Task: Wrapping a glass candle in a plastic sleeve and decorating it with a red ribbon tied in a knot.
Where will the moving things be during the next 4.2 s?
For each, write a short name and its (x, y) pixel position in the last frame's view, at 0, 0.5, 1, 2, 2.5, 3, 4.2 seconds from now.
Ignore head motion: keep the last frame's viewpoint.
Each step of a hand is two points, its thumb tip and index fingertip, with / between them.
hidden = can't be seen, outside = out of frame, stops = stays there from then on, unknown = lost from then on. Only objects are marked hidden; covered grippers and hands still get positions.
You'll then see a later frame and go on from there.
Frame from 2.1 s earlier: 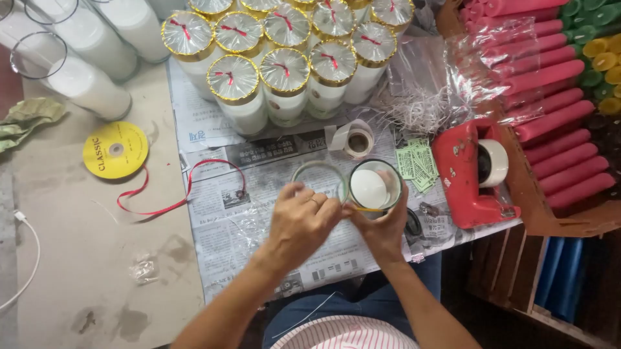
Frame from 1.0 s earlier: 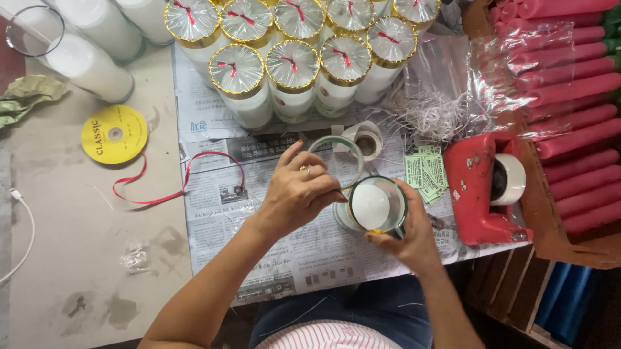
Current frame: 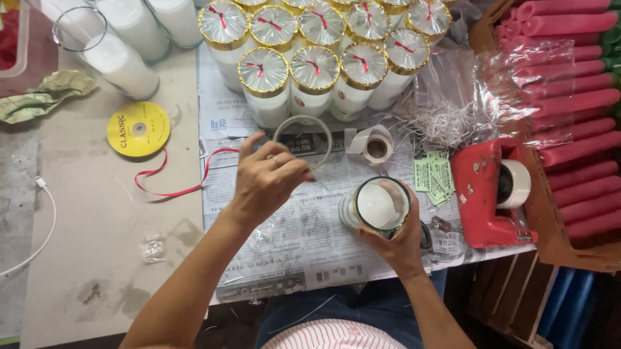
roll of gold tape: (303, 142) (357, 152) (346, 159) (326, 145) (340, 154) (344, 156) (275, 157)
black-handled scissors: (424, 236) (424, 236) (424, 236) (424, 236) (406, 223) (455, 198) (410, 224)
left hand: (316, 172)/(306, 170) (360, 176)/(352, 170) (355, 184)/(346, 178) (340, 175)/(326, 171) (355, 177)/(347, 178) (341, 185)/(343, 185) (360, 233)/(348, 186)
right hand: (356, 228)/(401, 182) (369, 244)/(379, 177) (370, 238)/(394, 180) (351, 230)/(395, 185) (411, 234)/(416, 217) (472, 243)/(472, 201) (412, 235)/(411, 218)

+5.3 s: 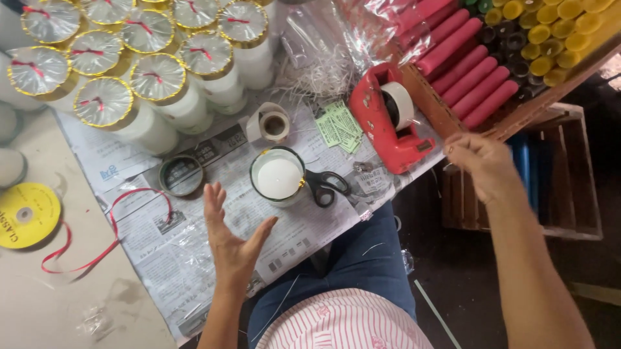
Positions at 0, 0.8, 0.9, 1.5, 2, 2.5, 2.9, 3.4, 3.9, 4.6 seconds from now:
strip of clear tape: (441, 153) (377, 211) (377, 206) (325, 217) (283, 204) (282, 194) hidden hidden hidden hidden
left hand: (273, 220)/(207, 185) (374, 216)/(366, 209) (366, 215)/(364, 214) (305, 229)/(304, 228) (263, 206)/(259, 205) (262, 193)/(255, 192) (252, 189)/(244, 191) (270, 193)/(273, 197) (295, 196)/(276, 205) (256, 202)/(238, 190)
right hand: (449, 155)/(446, 154) (390, 209)/(387, 218) (391, 200)/(384, 207) (342, 216)/(345, 217) (305, 200)/(308, 199) (303, 190)/(311, 182) (315, 184)/(317, 185) (287, 194)/(283, 197) (433, 127)/(433, 121) (438, 165)/(439, 166)

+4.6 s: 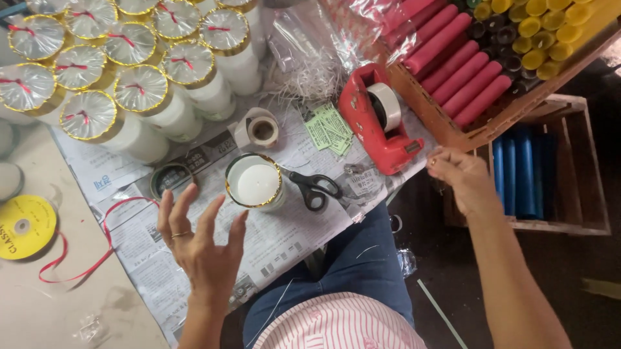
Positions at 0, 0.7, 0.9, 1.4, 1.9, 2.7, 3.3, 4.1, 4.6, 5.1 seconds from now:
strip of clear tape: (422, 165) (331, 209) (298, 219) (283, 235) (267, 213) (265, 200) hidden hidden hidden hidden
strip of clear tape: hidden hidden hidden hidden hidden hidden hidden hidden (427, 159) (363, 209)
left hand: (241, 209)/(222, 199) (288, 210)/(216, 165) (242, 234)/(242, 219) (274, 238)/(273, 243) (242, 219)/(239, 221) (238, 200)/(231, 198) (250, 203)/(261, 196) (279, 194)/(268, 198) (230, 211)/(217, 203) (276, 212)/(233, 155)
right hand: (430, 165)/(431, 166) (341, 217)/(335, 216) (312, 218)/(310, 228) (341, 214)/(312, 191) (290, 206)/(292, 204) (291, 187)/(302, 167) (268, 199)/(260, 196) (407, 131)/(406, 134) (429, 166)/(428, 165) (376, 200)/(368, 203)

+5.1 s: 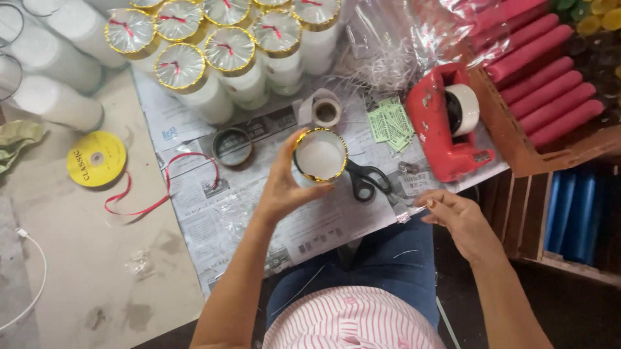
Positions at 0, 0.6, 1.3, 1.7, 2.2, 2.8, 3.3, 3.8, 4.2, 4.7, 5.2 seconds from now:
strip of clear tape: (411, 208) (338, 212) (327, 195) (321, 184) (328, 180) hidden hidden hidden hidden hidden hidden
strip of clear tape: hidden hidden hidden hidden hidden hidden (476, 137) (483, 177) (414, 208) (345, 203) (334, 213)
left hand: (332, 191)/(303, 128) (329, 214)/(323, 217) (307, 197)/(302, 195) (303, 183)/(298, 180) (301, 168)/(295, 165) (316, 170)/(315, 179) (300, 182)/(294, 170) (263, 185)/(262, 177) (325, 194)/(305, 126) (307, 202)/(289, 175) (323, 217)/(320, 219)
right hand: (428, 201)/(418, 203) (353, 205)/(348, 216) (347, 197)/(350, 195) (342, 185)/(345, 184) (355, 168)/(365, 160) (329, 179)/(328, 178) (485, 139)/(482, 141) (490, 182)/(489, 180) (433, 199)/(429, 201) (363, 200)/(354, 211) (373, 183)/(361, 183)

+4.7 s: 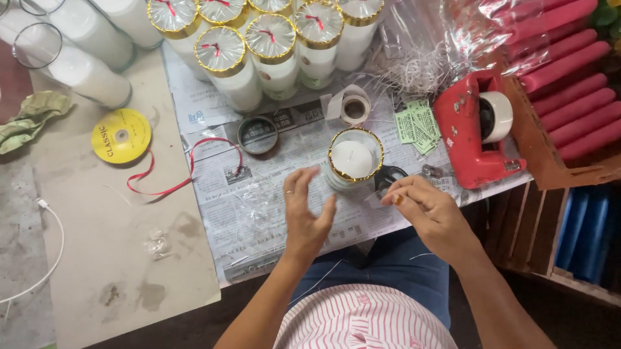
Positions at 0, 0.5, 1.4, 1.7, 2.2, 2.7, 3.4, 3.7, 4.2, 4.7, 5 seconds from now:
strip of clear tape: (376, 199) (369, 207) (353, 184) (354, 178) hidden hidden hidden hidden hidden hidden hidden
left hand: (334, 195)/(319, 167) (357, 210)/(354, 212) (336, 182)/(331, 178) (340, 175)/(335, 172) (334, 173)/(334, 174) (354, 168)/(352, 177) (306, 182)/(307, 171) (294, 199)/(295, 182) (287, 194)/(286, 179) (285, 212)/(283, 197) (284, 199)/(284, 185)
right hand: (396, 197)/(384, 208) (403, 182)/(389, 181) (371, 185)/(374, 184) (370, 179)/(379, 174) (391, 164)/(393, 167) (367, 174)/(365, 176) (420, 23)/(428, 29) (412, 37)/(421, 35) outside (407, 32)/(417, 31) (448, 2)/(440, 7)

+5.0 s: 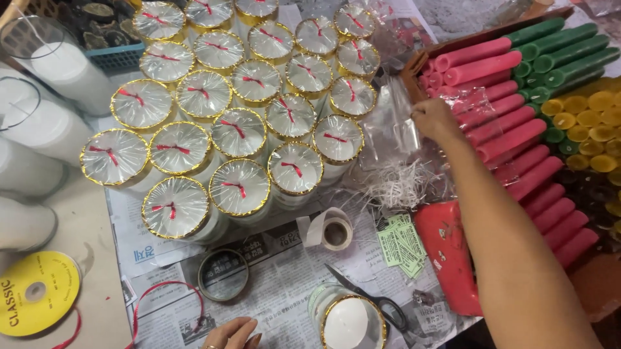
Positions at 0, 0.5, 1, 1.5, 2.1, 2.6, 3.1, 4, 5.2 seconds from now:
white candle in glass jar: (346, 318) (346, 318) (346, 318) (346, 318) (346, 318) (346, 318) (346, 318) (346, 318) (389, 329)
clear plastic sleeve: (393, 121) (422, 99) (529, 108) outside outside outside outside outside (304, 333)
left hand: (258, 335)/(258, 317) (258, 347)/(258, 329) outside outside/(483, 346) outside outside outside outside outside/(291, 323)
right hand: (415, 114)/(407, 116) (462, 68)/(458, 72) (591, 117)/(574, 115) outside outside outside outside outside outside/(427, 310)

